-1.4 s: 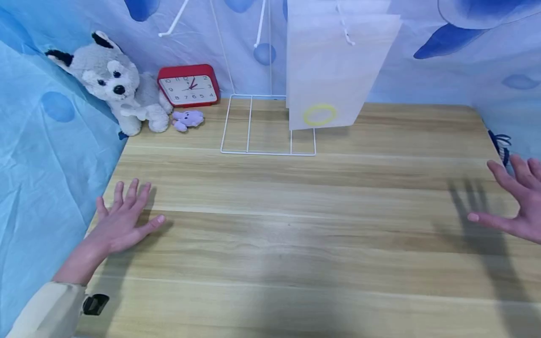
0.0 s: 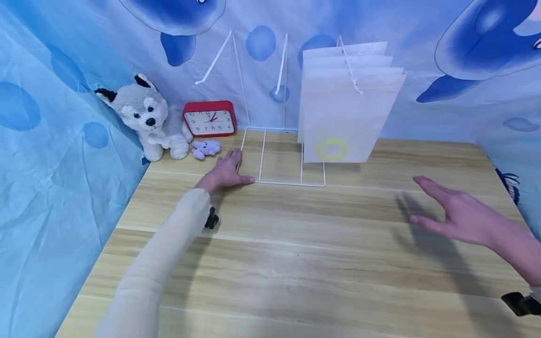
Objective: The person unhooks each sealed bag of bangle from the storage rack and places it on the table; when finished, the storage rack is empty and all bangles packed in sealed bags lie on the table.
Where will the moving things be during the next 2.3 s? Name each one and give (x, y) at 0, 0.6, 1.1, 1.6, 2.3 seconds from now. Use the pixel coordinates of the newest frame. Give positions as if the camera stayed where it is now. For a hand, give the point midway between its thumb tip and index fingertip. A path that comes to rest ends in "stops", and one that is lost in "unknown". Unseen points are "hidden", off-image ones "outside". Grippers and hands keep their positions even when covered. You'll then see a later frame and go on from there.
right hand: (413, 196) (409, 101) (400, 88) (383, 83) (368, 79)

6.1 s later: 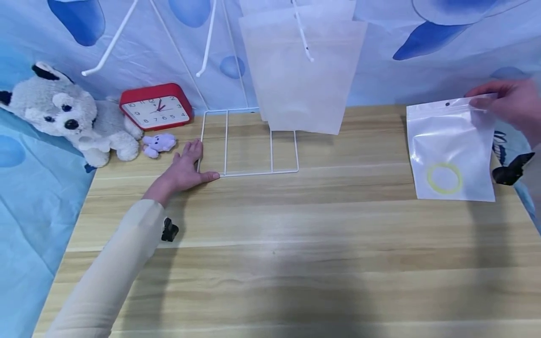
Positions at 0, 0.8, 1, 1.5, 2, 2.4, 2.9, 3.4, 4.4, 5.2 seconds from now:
sealed bag with yellow bangle: (451, 150) (441, 149) (439, 150) (427, 169) stops
sealed bag with white bangle: (303, 77) (303, 77) (303, 77) (303, 77) (306, 85) (306, 85) (307, 97) (314, 111) (386, 138) (411, 145)
right hand: (468, 99) (461, 102) (463, 100) (411, 89) (347, 38) (331, 27) (338, 34) (350, 46) (444, 83) (464, 99)

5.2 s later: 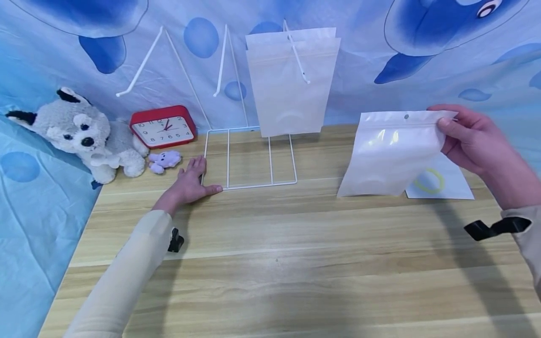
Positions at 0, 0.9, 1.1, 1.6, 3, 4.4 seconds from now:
sealed bag with white bangle: (393, 153) (367, 153) (365, 155) (364, 157) (363, 161) (363, 161)
right hand: (432, 114) (381, 105) (378, 110) (377, 112) (375, 107) (320, 46)

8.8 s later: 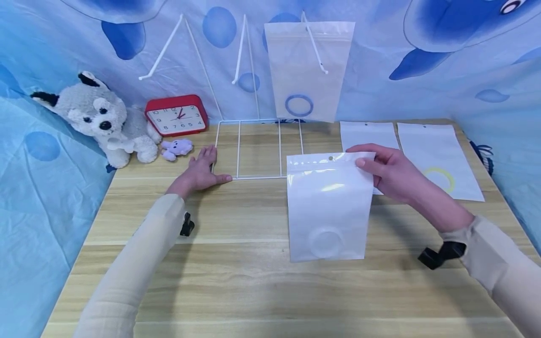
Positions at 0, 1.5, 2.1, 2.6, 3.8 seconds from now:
sealed bag with gray bangle: (329, 207) (322, 225) (321, 231) stops
right hand: (349, 158) (326, 178) (323, 183) (323, 184) (339, 20)

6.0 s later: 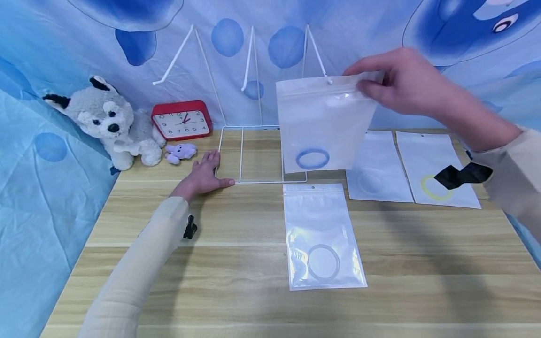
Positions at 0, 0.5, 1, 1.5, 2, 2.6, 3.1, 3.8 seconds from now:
sealed bag with blue bangle: (323, 124) (317, 130) (273, 172) (243, 211) (240, 241) (248, 240) stops
right hand: (350, 79) (347, 87) (301, 136) (272, 184) (255, 195) (258, 189) stops

